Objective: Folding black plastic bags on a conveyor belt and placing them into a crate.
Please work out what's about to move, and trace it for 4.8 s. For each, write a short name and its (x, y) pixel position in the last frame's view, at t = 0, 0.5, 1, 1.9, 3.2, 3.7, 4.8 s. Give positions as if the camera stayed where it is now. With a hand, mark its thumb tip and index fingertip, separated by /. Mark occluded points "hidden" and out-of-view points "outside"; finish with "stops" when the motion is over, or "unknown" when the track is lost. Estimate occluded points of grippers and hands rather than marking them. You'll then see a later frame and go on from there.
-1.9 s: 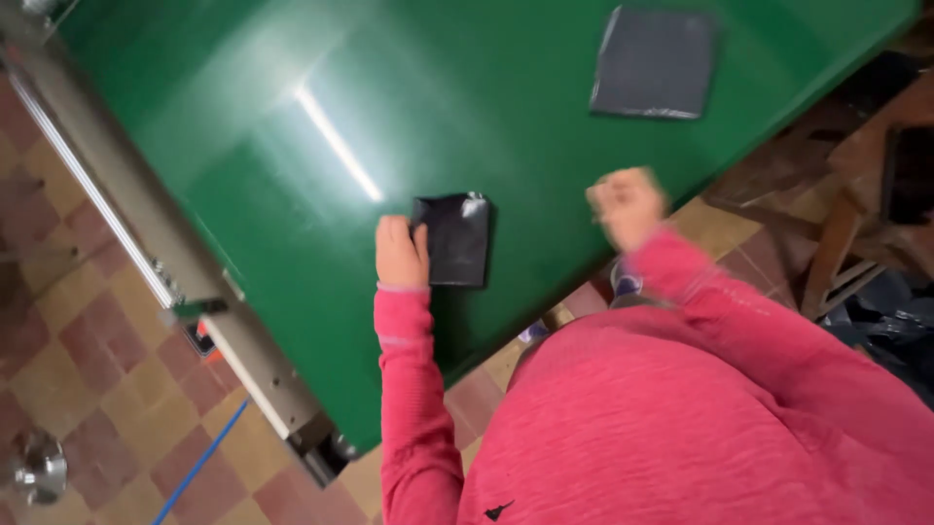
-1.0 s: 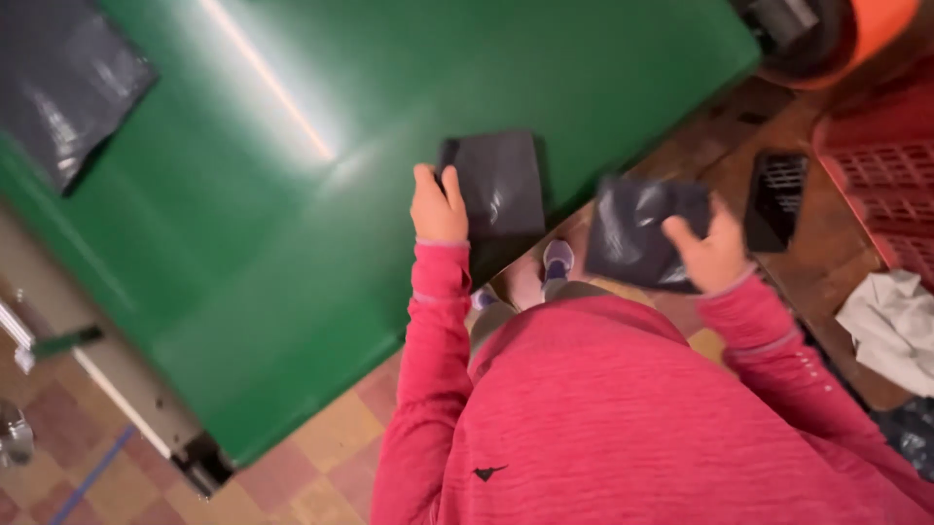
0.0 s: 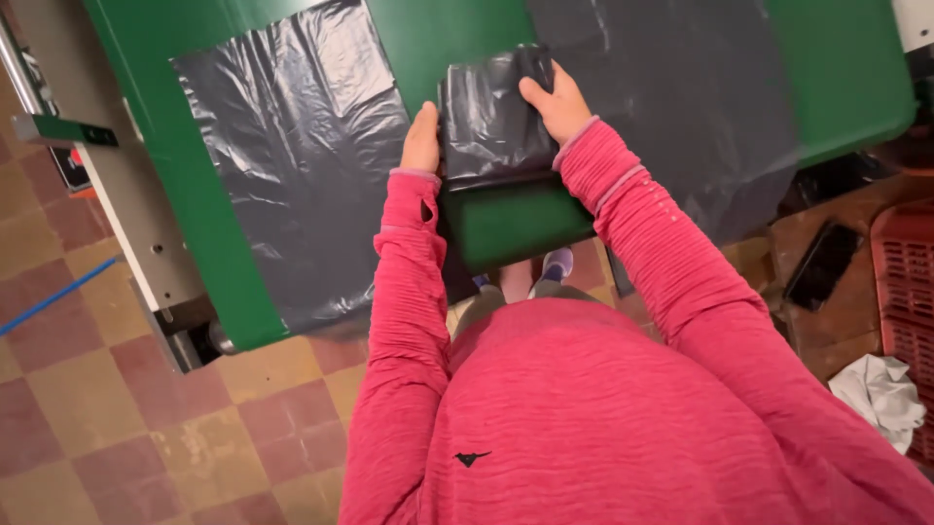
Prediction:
stack of folded black bags: (496, 117) (483, 125) (544, 105) stops
black plastic bag: (679, 102) (679, 102) (679, 102) (586, 52) (596, 105) (607, 118) (691, 116)
left hand: (425, 98)/(442, 112) (453, 116)/(429, 109) (585, 310)/(579, 278) (480, 56)/(480, 56) (508, 123)/(497, 103) (534, 181)/(539, 168) (627, 115)/(615, 111)
right hand: (523, 81)/(520, 61) (507, 102)/(521, 75) (776, 225)/(780, 216) outside (674, 134)/(662, 121) (665, 155)/(651, 140) (700, 137)/(712, 107)

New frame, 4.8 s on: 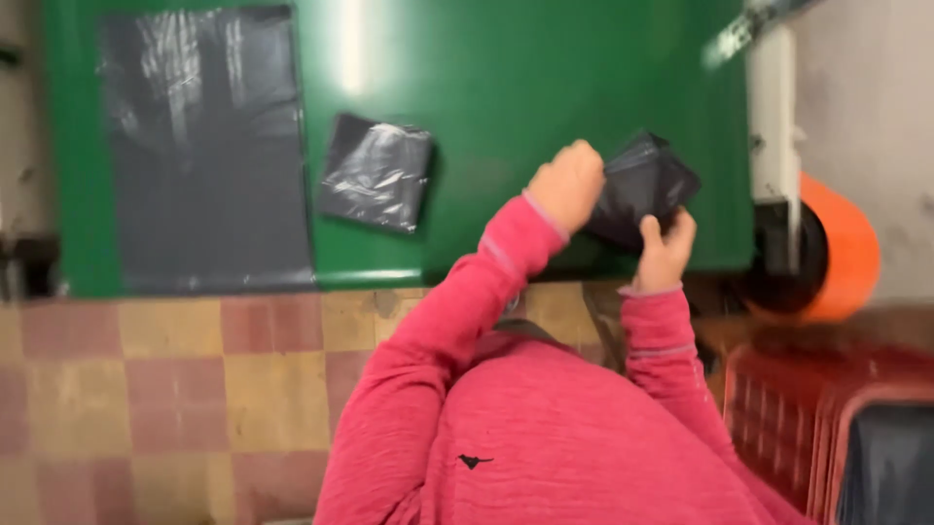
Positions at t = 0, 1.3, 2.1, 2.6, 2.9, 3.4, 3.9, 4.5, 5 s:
stack of folded black bags: (378, 172) (378, 172) (378, 172) (378, 172) (378, 172) (378, 172) (378, 172) (535, 272) (601, 247)
black plastic bag: (204, 149) (403, 134) (342, 89) (338, 104) (327, 85) (319, 102) (377, 178) (372, 288) (364, 234)
left hand: (587, 170)/(578, 163) (318, 239)/(309, 225) (235, 64)/(244, 71) (248, 93)/(231, 51) (215, 13)/(287, 39) (227, 156)/(216, 108) (320, 243)/(329, 235) (251, 291)/(281, 284) (212, 269)/(255, 251)
right hand: (640, 211)/(656, 190) (478, 248)/(490, 231) (454, 56)/(441, 57) (410, 46)/(429, 13) (372, 61)/(361, 29) (373, 169)/(361, 129) (591, 274)/(583, 275) (553, 291)/(549, 277) (629, 258)/(655, 231)

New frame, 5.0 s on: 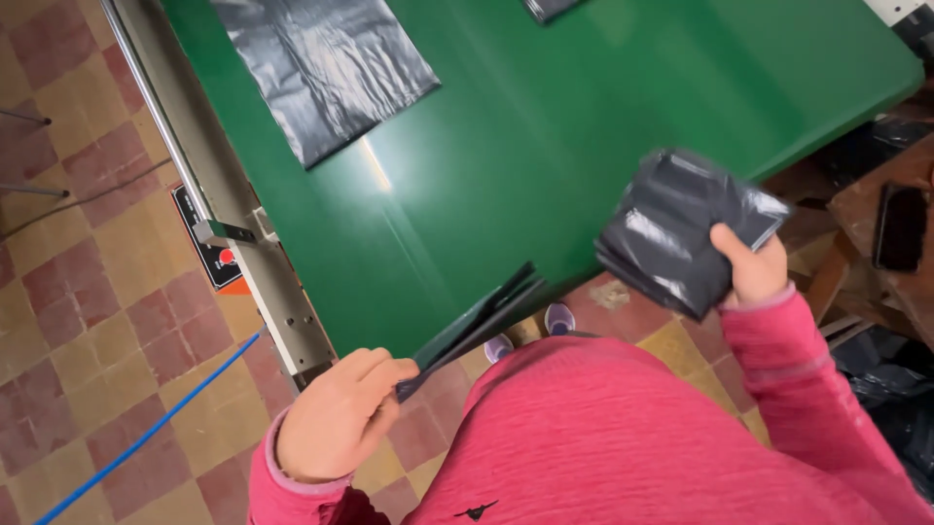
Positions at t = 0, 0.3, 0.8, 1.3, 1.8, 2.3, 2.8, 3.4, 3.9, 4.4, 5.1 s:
stack of folded black bags: (686, 230) (639, 99) (599, 117) (619, 140) (619, 140) (619, 140) (619, 140) (619, 140) (619, 140) (619, 140) (556, 134)
black plastic bag: (474, 324) (463, 319) (419, 277) (451, 214) (495, 257) (509, 264) (496, 273) (473, 238) (471, 224) (518, 207) hidden
left hand: (389, 401)/(410, 375) (380, 391)/(398, 361) (343, 336)/(353, 306) (507, 269)/(506, 266) (247, 256)/(224, 244) (242, 248)/(243, 240) (189, 277)/(189, 263) (411, 240)/(450, 258) (431, 231)/(422, 242) (496, 234)/(490, 226) (518, 158)/(499, 169)
right hand: (714, 230)/(725, 194) (667, 98)/(668, 78) (631, 107)/(637, 106) (504, 267)/(490, 225) (533, 293)/(508, 278) (554, 302)/(517, 289) (547, 305)/(506, 299) (522, 278)/(503, 271) (502, 228)/(507, 222) (545, 223)/(563, 192) (569, 120)/(578, 105)

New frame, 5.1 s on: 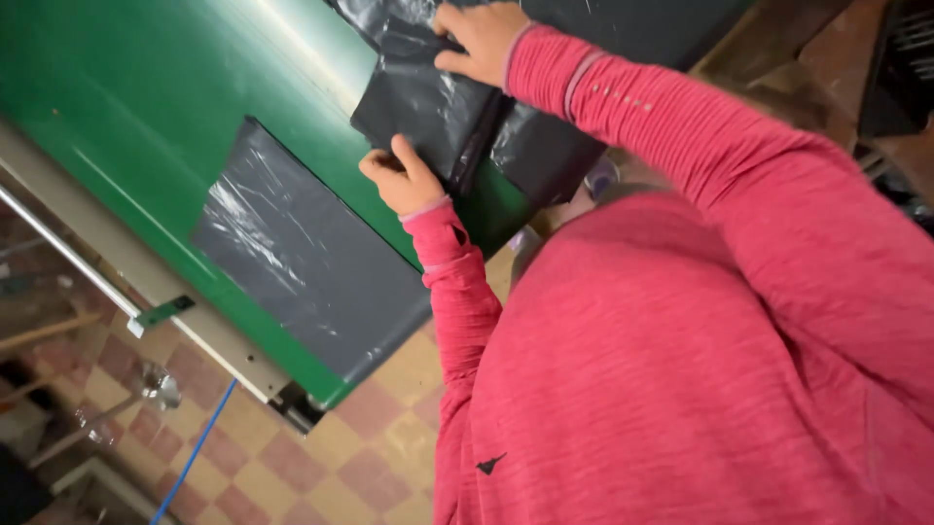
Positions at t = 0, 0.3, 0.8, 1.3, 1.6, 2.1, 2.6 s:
stack of folded black bags: (426, 105) (410, 115) (407, 111) (396, 110) (396, 114) (392, 122) (422, 158)
left hand: (401, 142)/(390, 155) (447, 190)/(420, 189) (433, 188)/(424, 193) (437, 186)/(420, 191) (439, 185)/(420, 193) (433, 189)/(422, 200) (412, 193)/(395, 196)
right hand: (442, 63)/(448, 34) (453, 89)/(443, 62) (453, 98)/(452, 78) (433, 93)/(429, 73) (437, 97)/(443, 60) (427, 104)/(413, 74) (385, 121)/(428, 87)

